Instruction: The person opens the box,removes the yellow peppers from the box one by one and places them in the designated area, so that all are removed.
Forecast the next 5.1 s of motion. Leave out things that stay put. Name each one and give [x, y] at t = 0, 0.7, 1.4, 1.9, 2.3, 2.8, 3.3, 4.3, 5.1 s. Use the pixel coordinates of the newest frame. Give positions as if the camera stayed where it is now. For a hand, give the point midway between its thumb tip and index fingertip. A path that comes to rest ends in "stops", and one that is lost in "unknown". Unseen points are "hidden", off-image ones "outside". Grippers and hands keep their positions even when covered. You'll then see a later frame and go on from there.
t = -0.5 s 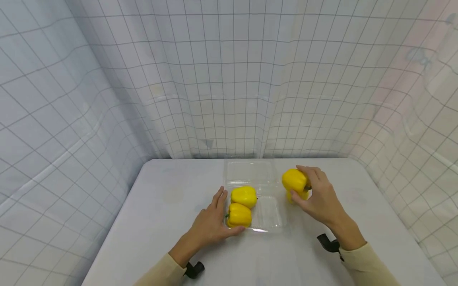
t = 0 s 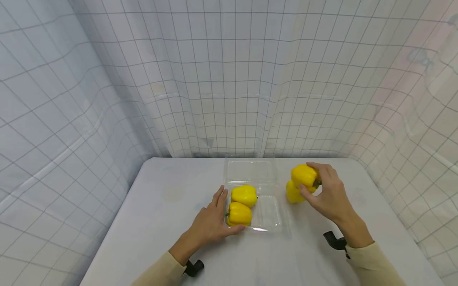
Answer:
yellow bell pepper: [304, 176] [317, 177] [324, 181] [323, 188] [321, 191] stops
right hand: [298, 176] [310, 174] [315, 178] [314, 183] [311, 187] [308, 187] [308, 188] [310, 185] [306, 183]

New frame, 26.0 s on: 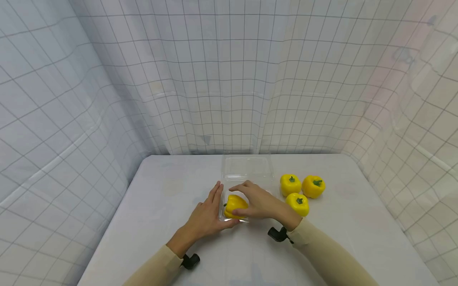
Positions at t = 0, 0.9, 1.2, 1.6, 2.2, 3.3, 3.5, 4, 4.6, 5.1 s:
yellow bell pepper: [236, 207] [236, 206] [236, 206] [235, 206] [236, 206] [237, 205] [238, 205] [242, 203] [247, 199] [251, 197]
right hand: [224, 202] [220, 204] [221, 205] [221, 205] [221, 205] [223, 204] [225, 202] [230, 199] [237, 196] [242, 194]

